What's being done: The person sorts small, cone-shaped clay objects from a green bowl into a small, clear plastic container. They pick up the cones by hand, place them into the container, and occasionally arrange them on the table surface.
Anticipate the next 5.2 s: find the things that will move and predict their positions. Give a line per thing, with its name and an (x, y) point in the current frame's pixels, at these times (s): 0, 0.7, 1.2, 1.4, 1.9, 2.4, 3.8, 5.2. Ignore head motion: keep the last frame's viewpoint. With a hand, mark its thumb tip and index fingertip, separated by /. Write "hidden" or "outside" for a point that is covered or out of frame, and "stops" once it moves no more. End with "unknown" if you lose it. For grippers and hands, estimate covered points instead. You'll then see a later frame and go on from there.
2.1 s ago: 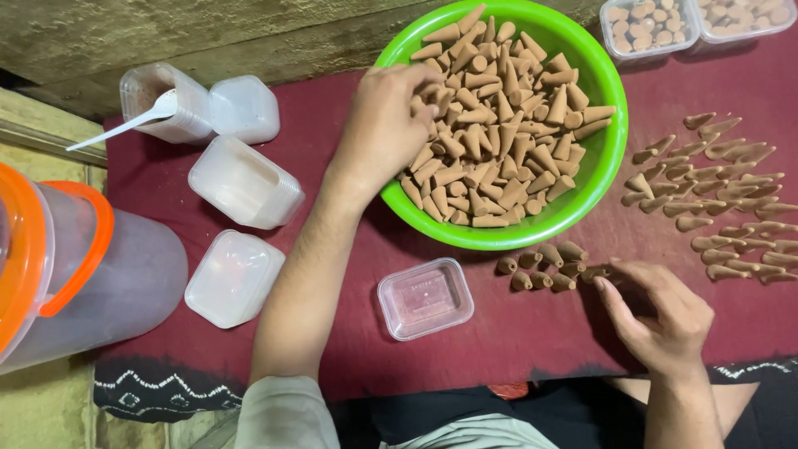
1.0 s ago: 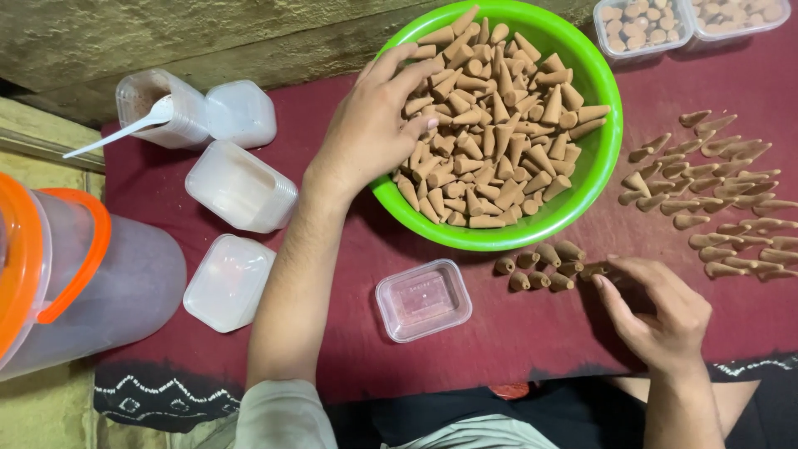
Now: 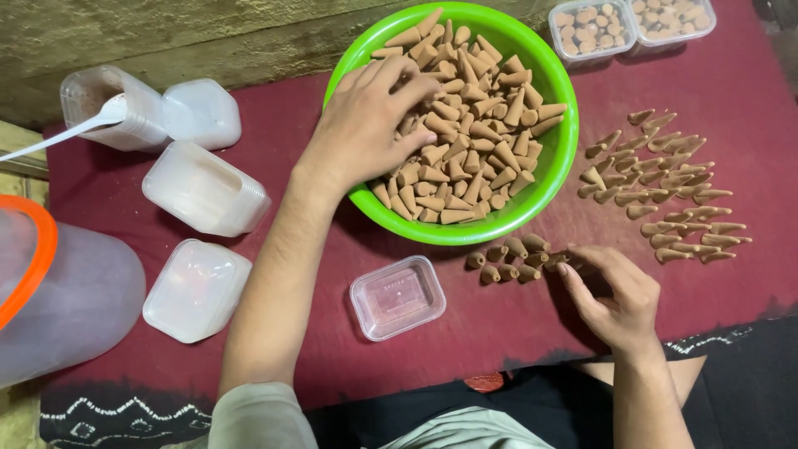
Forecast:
left hand: (431, 140)/(435, 92) (404, 147)/(440, 96) (400, 197)/(405, 69) (383, 174)/(400, 68) (401, 121)/(406, 54) (435, 182)/(447, 85) (395, 146)/(409, 138) (454, 137)/(447, 123)

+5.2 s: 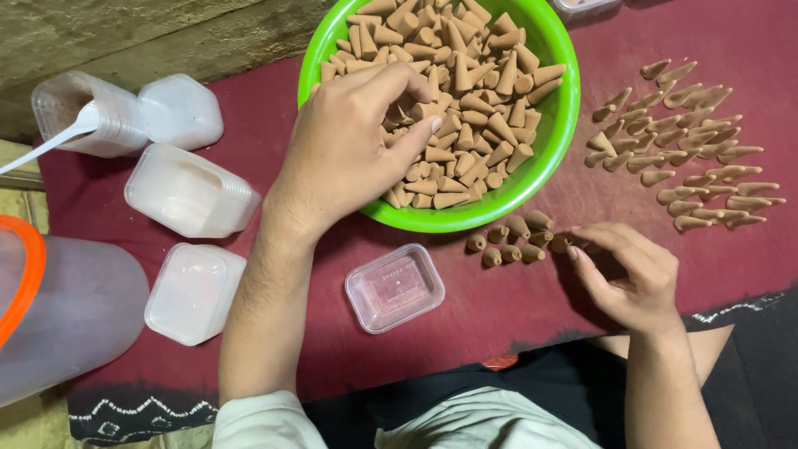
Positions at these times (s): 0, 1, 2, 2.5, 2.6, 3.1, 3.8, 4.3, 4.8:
small clear plastic container: (394, 288) (394, 288) (394, 288) (394, 288) (394, 288) (409, 300) (416, 318) (425, 319) (428, 314)
stubby brown clay cone: (560, 243) (560, 243) (560, 243) (560, 243) (560, 243) (560, 247) (465, 286) (394, 314) (402, 304)
short tan clay cone: hidden (504, 187) (619, 235) (582, 230) (575, 229) (581, 223) stops
left hand: (431, 120)/(420, 106) (531, 203)/(525, 180) (547, 319)/(537, 308) (409, 341)/(353, 293) (409, 335)/(357, 286) (406, 328)/(379, 302) (409, 341)/(372, 304) (419, 340)/(392, 316) (403, 326)/(408, 307)
right hand: (571, 247)/(575, 237) (603, 239)/(608, 228) (638, 245)/(643, 243) (584, 232)/(582, 231) (591, 242)/(589, 232) (566, 252)/(566, 245) (398, 321)/(395, 327) (498, 308)/(486, 303) (542, 264)/(552, 253)

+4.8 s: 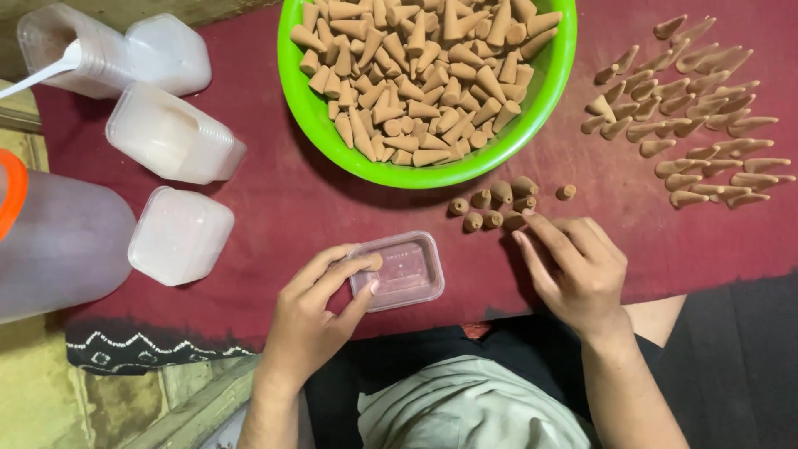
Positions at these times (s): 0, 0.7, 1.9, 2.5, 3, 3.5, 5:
small clear plastic container: (395, 271) (436, 290) (448, 295) stops
stubby brown clay cone: (373, 261) (405, 274) (417, 279) stops
stubby brown clay cone: (514, 221) (494, 272) (437, 275) stops
stubby brown clay cone: (524, 205) (524, 205) (524, 205) (490, 277) (456, 272) stops
stubby brown clay cone: (525, 187) (525, 187) (525, 187) (525, 187) (525, 187) (525, 186) (465, 295)
left hand: (369, 280)/(375, 262) (403, 281)/(404, 273) (346, 252)/(333, 243) (354, 254)/(342, 245) stops
right hand: (518, 230)/(528, 219) (501, 289)/(506, 287) (537, 217)/(540, 204) (499, 293)/(493, 287) (457, 279)/(447, 278) (527, 191)/(522, 188) (506, 225)/(503, 219)

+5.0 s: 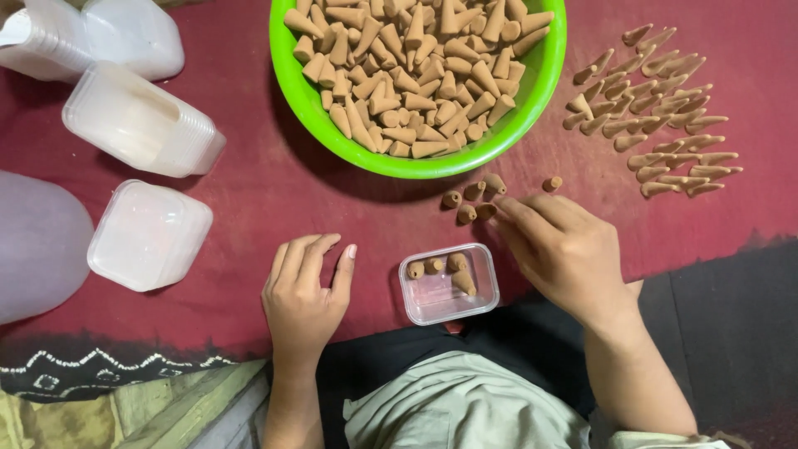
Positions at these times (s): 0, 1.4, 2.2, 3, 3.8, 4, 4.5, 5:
stubby brown clay cone: (486, 211) (436, 287) stops
stubby brown clay cone: (451, 200) (451, 200) (430, 239) hidden (425, 295) (420, 295) stops
left hand: (353, 247)/(338, 241) (423, 243)/(417, 215) (437, 248)/(439, 234) (399, 304)/(416, 302) (434, 300)/(431, 293) (425, 302)/(422, 294) (363, 281)/(355, 256) (366, 276)/(353, 257)
right hand: (503, 214)/(501, 208) (543, 245)/(543, 243) (569, 240)/(568, 240) (561, 239)/(560, 237) (562, 239)/(561, 235) (559, 239)/(556, 235) (577, 204)/(589, 186) (581, 112)/(585, 112)

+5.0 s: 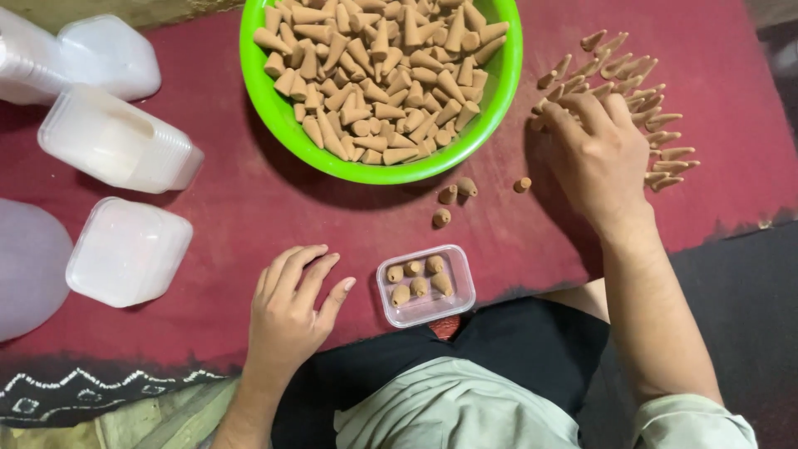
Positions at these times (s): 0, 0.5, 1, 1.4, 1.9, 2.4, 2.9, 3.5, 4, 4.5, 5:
slender tan clay cone: hidden hidden hidden (448, 161) (462, 293) (449, 286) stops
left hand: (347, 277)/(334, 259) (349, 274)/(336, 256) (338, 273)/(326, 260) (334, 268)/(326, 257) (338, 264)/(329, 254) (336, 265)/(327, 255) (335, 267)/(326, 255) (345, 270)/(334, 254) (344, 267)/(330, 256) (382, 298)/(367, 277) (419, 284)/(415, 284)
right hand: (546, 110)/(549, 110) (536, 115)/(534, 91) (424, 72)/(431, 68) (464, 162)/(460, 158) (483, 292)/(468, 291) (464, 286)/(457, 291) (474, 294)/(470, 274) (495, 249)/(491, 239) (501, 248)/(499, 240) (484, 242)/(504, 227) (493, 234)/(512, 231)

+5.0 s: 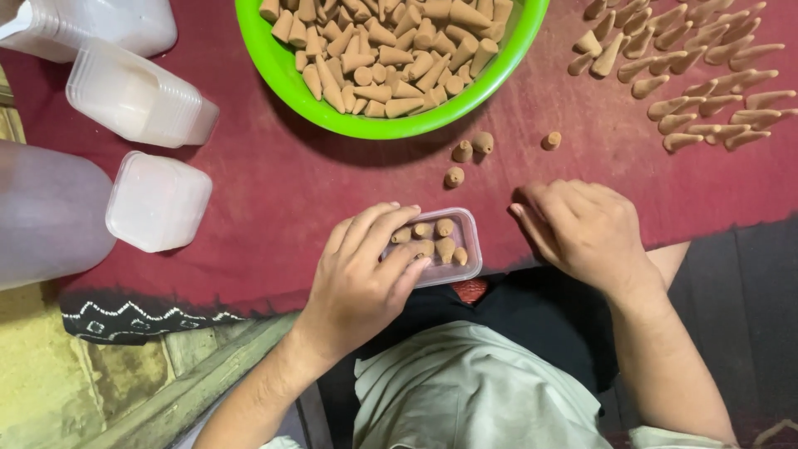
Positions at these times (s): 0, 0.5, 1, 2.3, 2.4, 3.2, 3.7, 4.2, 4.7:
left hand: (419, 252)/(416, 252) (404, 267)/(393, 259) (376, 263)/(390, 266) (362, 20)/outside (363, 13)/outside (384, 237)/(392, 202) (418, 290)/(411, 283) (422, 276)/(418, 280) (422, 263)/(426, 261)
right hand: (513, 202)/(535, 198) (512, 204)/(527, 197) (514, 205)/(526, 184) (527, 203)/(535, 192) (529, 203)/(537, 192) (531, 199)/(536, 191) stops

